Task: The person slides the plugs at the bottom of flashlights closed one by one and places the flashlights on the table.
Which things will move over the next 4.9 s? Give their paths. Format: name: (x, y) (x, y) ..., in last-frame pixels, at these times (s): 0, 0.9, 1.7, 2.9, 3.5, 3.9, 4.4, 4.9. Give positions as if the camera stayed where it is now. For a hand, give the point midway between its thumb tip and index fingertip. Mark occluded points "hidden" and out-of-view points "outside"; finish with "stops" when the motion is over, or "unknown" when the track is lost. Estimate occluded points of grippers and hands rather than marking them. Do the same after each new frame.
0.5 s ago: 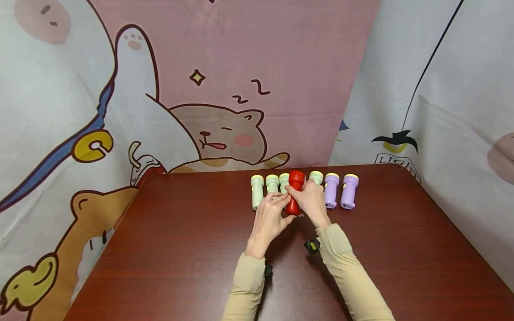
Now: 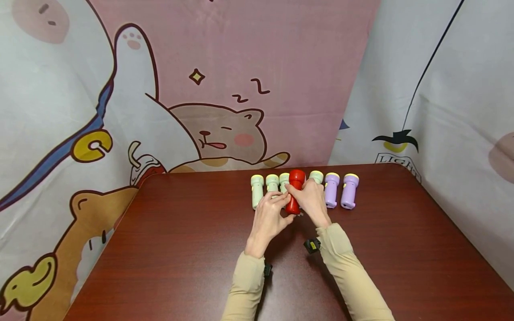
red flashlight: (295, 192) (296, 192) (296, 193) (298, 194) (325, 190) (354, 187) (368, 189) (365, 192)
left hand: (296, 206) (296, 205) (296, 207) (299, 208) (291, 204) (279, 199) (271, 197) (269, 197)
right hand: (297, 188) (298, 190) (298, 190) (301, 190) (329, 187) (359, 183) (373, 186) (370, 190)

